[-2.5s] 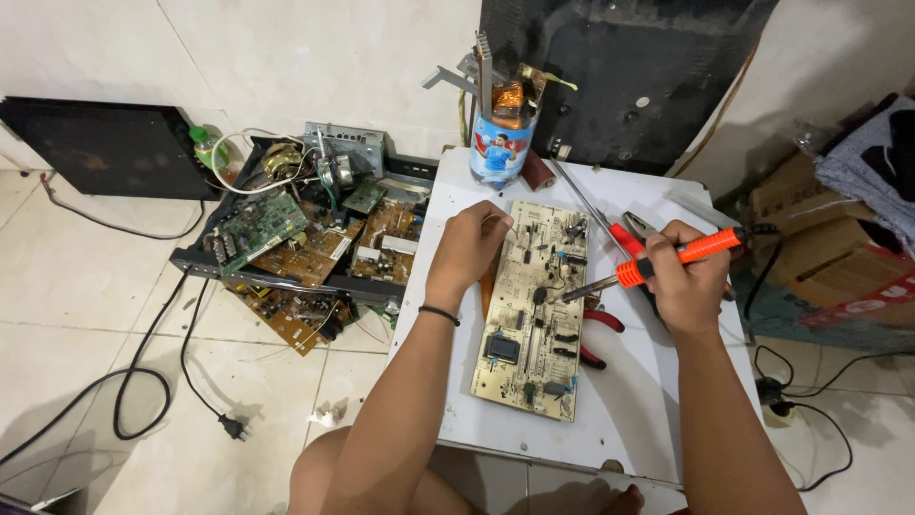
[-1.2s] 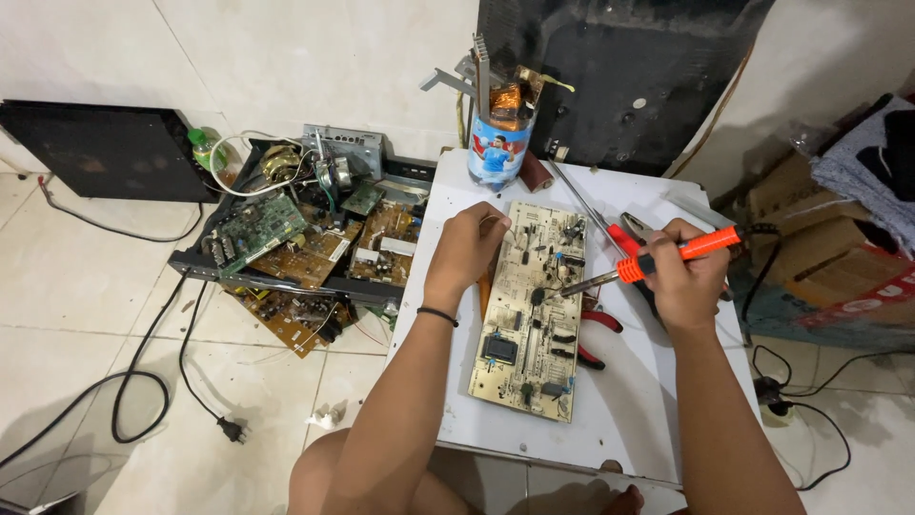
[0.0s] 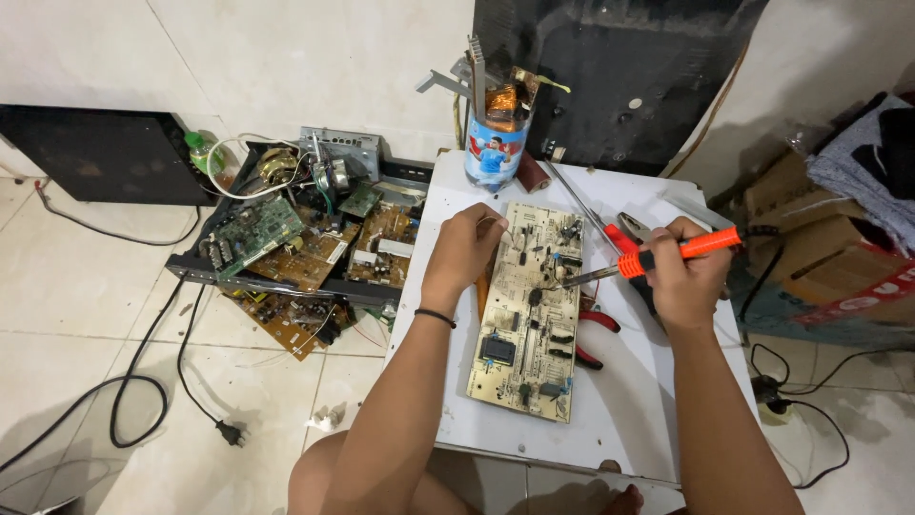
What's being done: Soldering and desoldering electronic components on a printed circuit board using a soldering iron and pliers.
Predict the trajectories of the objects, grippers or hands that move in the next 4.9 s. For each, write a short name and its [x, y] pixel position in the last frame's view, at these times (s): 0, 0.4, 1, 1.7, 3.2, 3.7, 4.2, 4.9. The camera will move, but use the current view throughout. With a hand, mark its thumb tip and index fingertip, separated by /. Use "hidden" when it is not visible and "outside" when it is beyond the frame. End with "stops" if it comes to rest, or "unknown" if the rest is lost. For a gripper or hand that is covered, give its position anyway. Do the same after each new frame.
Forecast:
orange-handled soldering iron: [645, 260] [646, 261] [644, 261] [643, 260] [624, 246] [651, 241] [619, 240] [621, 251]
right hand: [654, 235]/[650, 254] [655, 236]/[650, 256] [653, 236]/[649, 259] [656, 235]/[647, 258] [619, 238]/[631, 231] [670, 220]/[659, 229] [629, 225]/[627, 236] [627, 231]/[627, 251]

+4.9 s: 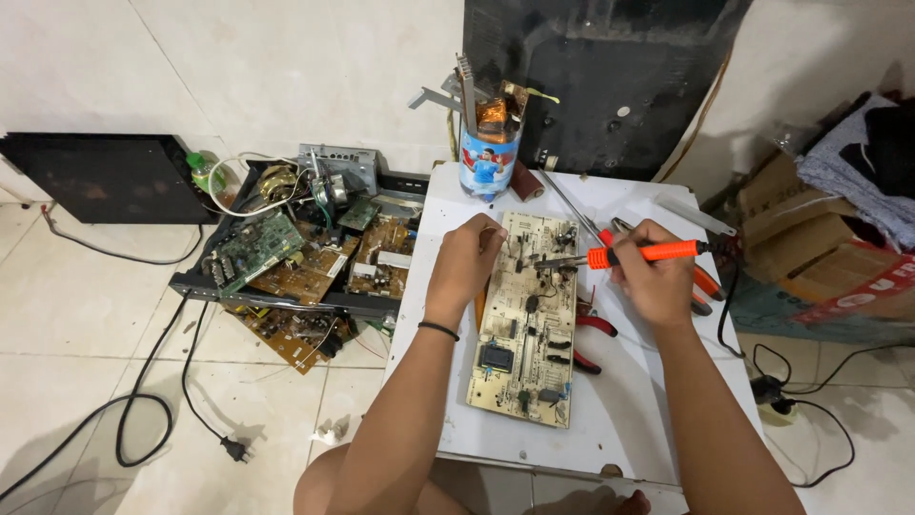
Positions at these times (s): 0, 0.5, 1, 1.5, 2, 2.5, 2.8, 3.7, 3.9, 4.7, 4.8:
orange-handled soldering iron: [613, 256] [615, 256] [612, 260] [615, 260] [611, 261] [613, 264] [602, 275] [590, 281] [593, 281] [591, 288] [593, 290]
right hand: [618, 236]/[619, 256] [623, 238]/[620, 258] [618, 242]/[619, 262] [622, 240]/[621, 263] [618, 244]/[615, 265] [618, 243]/[618, 263] [601, 253]/[604, 271] [592, 260]/[594, 280] [597, 261]/[599, 281] stops

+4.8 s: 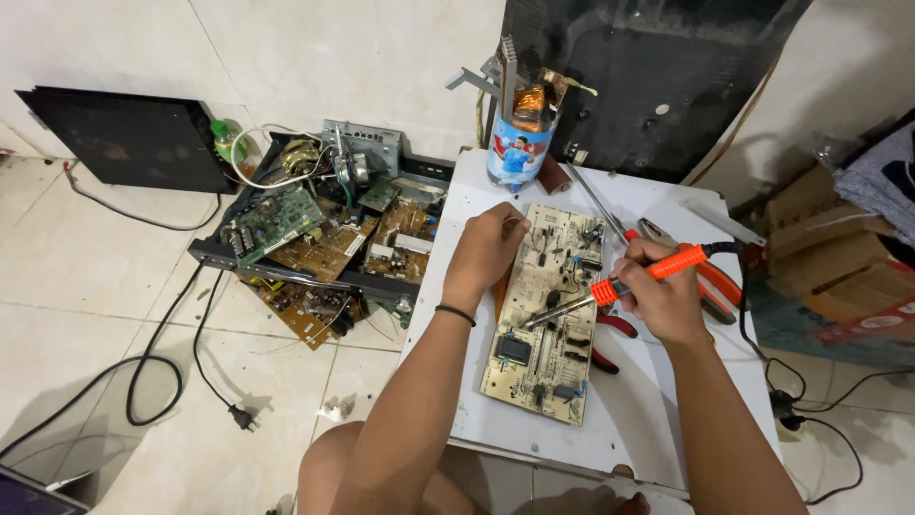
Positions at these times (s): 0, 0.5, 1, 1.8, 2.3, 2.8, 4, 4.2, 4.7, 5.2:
orange-handled soldering iron: [618, 288] [619, 286] [612, 285] [618, 281] [619, 281] [603, 304] stops
right hand: [621, 262]/[627, 283] [625, 262]/[630, 283] [618, 262]/[620, 282] [624, 257]/[628, 279] [624, 257]/[627, 279] [600, 277]/[613, 298] [590, 280]/[600, 302] stops

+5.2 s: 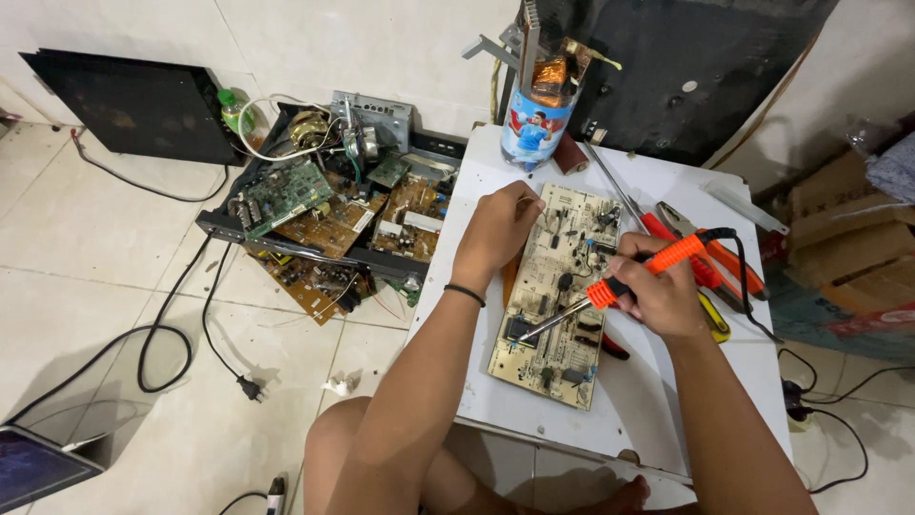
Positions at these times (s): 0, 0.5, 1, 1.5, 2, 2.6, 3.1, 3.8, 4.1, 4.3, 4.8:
orange-handled soldering iron: [613, 288] [613, 288] [614, 287] [650, 275] [652, 274] [655, 271] [657, 268] [658, 268] [665, 265] [688, 252] [688, 251]
right hand: [613, 262]/[619, 283] [613, 262]/[622, 284] [614, 260]/[624, 283] [650, 253]/[656, 271] [649, 247]/[660, 270] [655, 246]/[665, 268] [657, 244]/[660, 263] [658, 244]/[664, 264] [669, 241]/[675, 257] [695, 227]/[702, 247] [695, 224]/[704, 248]

